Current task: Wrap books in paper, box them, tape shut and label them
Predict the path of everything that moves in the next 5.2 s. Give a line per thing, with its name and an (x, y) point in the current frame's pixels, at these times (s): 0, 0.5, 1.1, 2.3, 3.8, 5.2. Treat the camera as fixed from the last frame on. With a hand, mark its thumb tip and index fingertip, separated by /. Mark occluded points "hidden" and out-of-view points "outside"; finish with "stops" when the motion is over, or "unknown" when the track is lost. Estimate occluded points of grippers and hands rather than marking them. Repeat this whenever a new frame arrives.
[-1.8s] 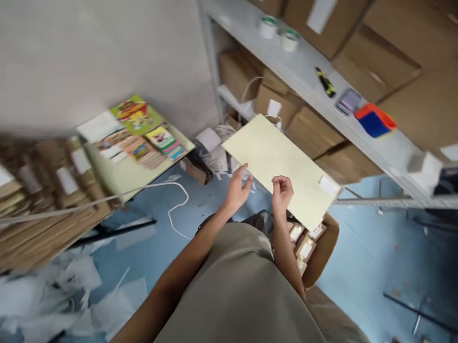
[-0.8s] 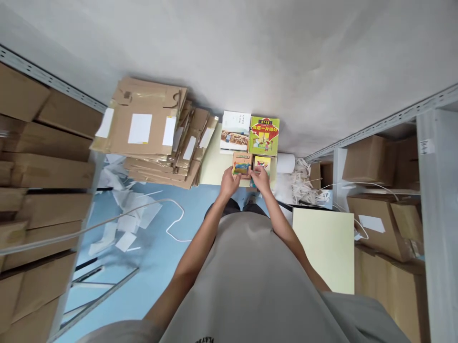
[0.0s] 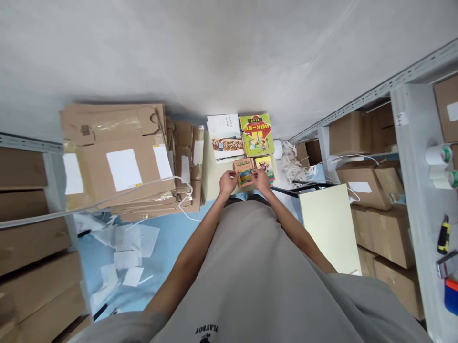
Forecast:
small orange picture book: (244, 174) (254, 177) (332, 210) (382, 246) (382, 236) (377, 241)
left hand: (237, 174)/(236, 174) (249, 175)/(246, 175) (337, 216)/(328, 212) (400, 258)/(382, 244) (399, 256)/(380, 243) (392, 254)/(378, 242)
right hand: (252, 175)/(250, 171) (260, 181)/(262, 180) (347, 228)/(341, 219) (414, 269)/(392, 255) (416, 271)/(406, 253) (406, 268)/(399, 257)

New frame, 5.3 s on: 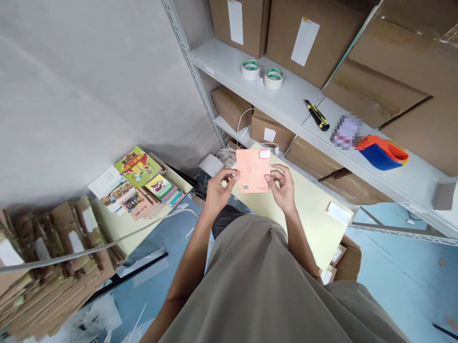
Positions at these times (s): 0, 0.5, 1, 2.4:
small orange picture book: (253, 171) (250, 178) (250, 180) (255, 162)
left hand: (238, 175)/(237, 175) (238, 176)/(237, 184) (246, 180)/(248, 180) (243, 169)/(249, 160)
right hand: (266, 175)/(267, 168) (261, 178)/(262, 183) (255, 181)/(250, 172) (255, 168)/(258, 169)

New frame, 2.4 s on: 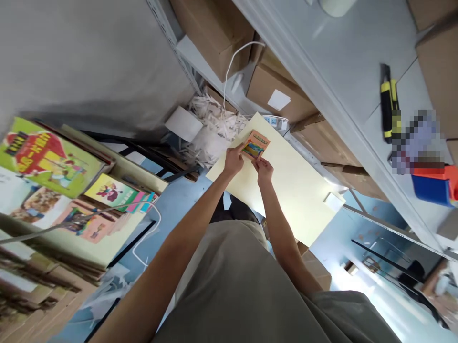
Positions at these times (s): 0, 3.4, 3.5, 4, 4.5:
translucent white wrapping paper sheet: hidden (179, 132) (172, 130) (166, 137) (206, 165)
left hand: (240, 157)/(246, 143) (173, 142)/(165, 145) (170, 140)/(152, 139) (164, 160)/(141, 146) (190, 191)/(195, 185)
right hand: (255, 157)/(259, 158) (178, 117)/(191, 122) (174, 113)/(187, 117) (187, 125)/(194, 93) (249, 170)/(256, 142)

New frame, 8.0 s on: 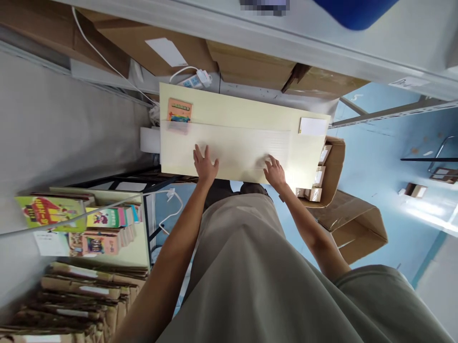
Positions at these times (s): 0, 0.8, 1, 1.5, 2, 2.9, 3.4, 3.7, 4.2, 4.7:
small orange picture book: (179, 114) (179, 114) (179, 115) (185, 99) (263, 153) (264, 151) (261, 151) (261, 151) (261, 152) (262, 148)
translucent white wrapping paper sheet: (228, 150) (223, 148) (224, 147) (231, 150) (218, 149) (220, 150) (214, 150) (213, 150) (215, 149) (215, 146)
left hand: (217, 161)/(210, 147) (177, 132)/(179, 125) (180, 121)/(173, 114) (180, 103)/(178, 104) (259, 146)/(253, 150) (257, 147)/(255, 148) (256, 146)/(254, 148) (259, 146)/(254, 147) (258, 150)/(256, 149) (268, 163)/(270, 157)
right hand: (266, 168)/(263, 161) (187, 133)/(189, 147) (186, 133)/(190, 147) (190, 135)/(191, 144) unknown

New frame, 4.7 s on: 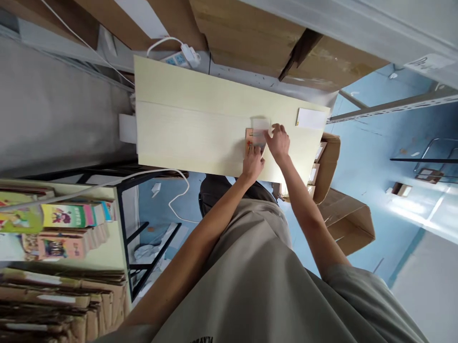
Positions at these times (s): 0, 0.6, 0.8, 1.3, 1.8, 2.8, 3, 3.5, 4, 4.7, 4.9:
small orange picture book: (255, 141) (252, 144) (245, 146) (238, 144) stops
translucent white wrapping paper sheet: (202, 136) (195, 136) (194, 137) (192, 138) (195, 139) (180, 139) stops
yellow and black utility knife: hidden hidden hidden hidden outside outside outside (249, 134) (238, 145) (232, 134) (233, 134)
left hand: (261, 158)/(263, 151) (249, 160)/(246, 158) (238, 157)/(236, 158) (226, 157)/(226, 155) (223, 150)/(229, 140) unknown
right hand: (264, 129)/(265, 131) (257, 130)/(257, 129) (248, 127)/(249, 126) (246, 125)/(243, 120) (240, 151)/(233, 141) outside outside (242, 144)/(247, 131) (232, 153)/(238, 144) (228, 139)/(234, 127) (229, 140)/(234, 128)

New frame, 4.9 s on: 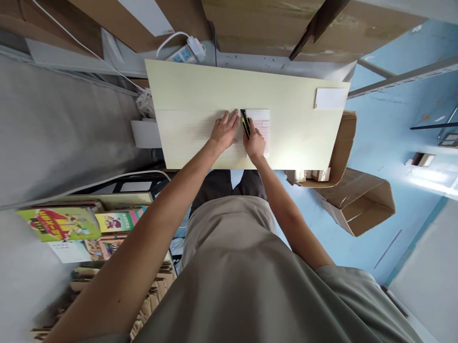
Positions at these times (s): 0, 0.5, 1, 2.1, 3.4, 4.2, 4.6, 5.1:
yellow and black utility knife: (246, 125) (245, 128) (246, 131) (246, 139) (247, 157) (250, 171) (267, 162) outside
left hand: (249, 138)/(244, 118) (249, 138)/(244, 117) (249, 140)/(244, 115) (247, 150)/(243, 114) (249, 150)/(244, 114) (255, 146)/(242, 116) (244, 149)/(239, 122) outside
right hand: (246, 132)/(249, 119) (245, 136)/(249, 122) (247, 140)/(250, 125) (245, 150)/(251, 134) (247, 167)/(251, 153) (250, 182)/(254, 168) (263, 173)/(270, 165) outside

